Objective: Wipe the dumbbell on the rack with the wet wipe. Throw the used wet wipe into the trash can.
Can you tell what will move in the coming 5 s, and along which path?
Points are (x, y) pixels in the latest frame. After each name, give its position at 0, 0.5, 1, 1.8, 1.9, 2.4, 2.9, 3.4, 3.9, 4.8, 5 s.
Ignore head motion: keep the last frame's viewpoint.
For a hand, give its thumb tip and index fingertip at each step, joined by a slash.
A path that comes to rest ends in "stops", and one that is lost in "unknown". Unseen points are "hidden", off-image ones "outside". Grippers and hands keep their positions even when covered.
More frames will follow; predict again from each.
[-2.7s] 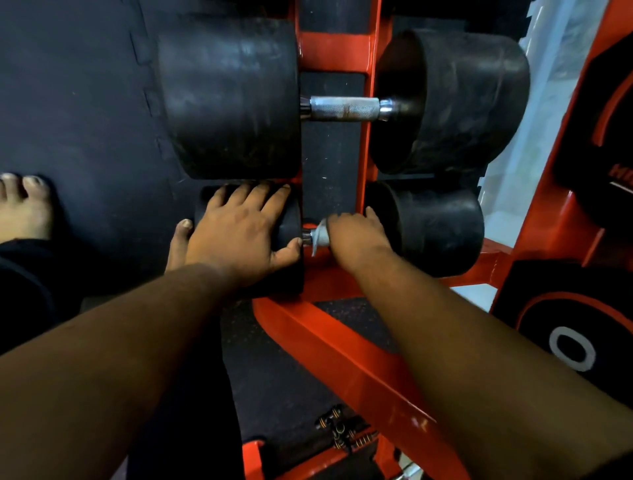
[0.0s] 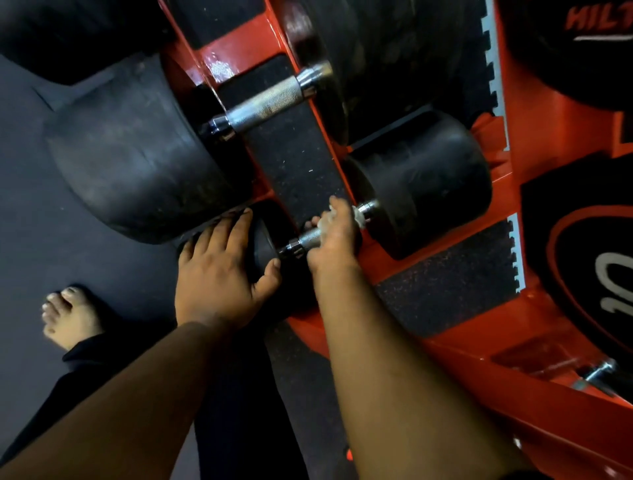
white wet wipe: hidden (320, 237) (299, 241) (353, 298) (384, 353) hidden hidden hidden hidden hidden hidden
left hand: (272, 257)/(242, 213) (274, 258)/(243, 213) (274, 258)/(244, 215) (226, 397)/(203, 321) outside/(199, 375) unknown

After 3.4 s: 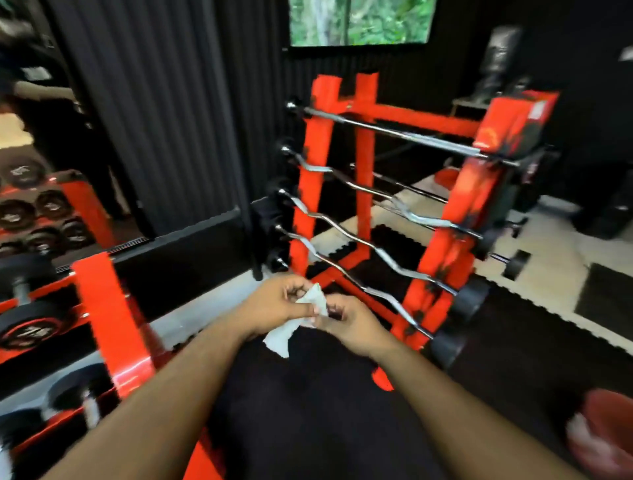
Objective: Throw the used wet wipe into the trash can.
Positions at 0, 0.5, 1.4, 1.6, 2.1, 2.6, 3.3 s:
white wet wipe: (297, 319) (480, 334) outside outside outside outside outside
left hand: (320, 311)/(318, 300) (465, 317)/(467, 317) outside outside outside outside outside
right hand: (311, 321)/(311, 314) (500, 328)/(490, 318) outside outside outside outside outside

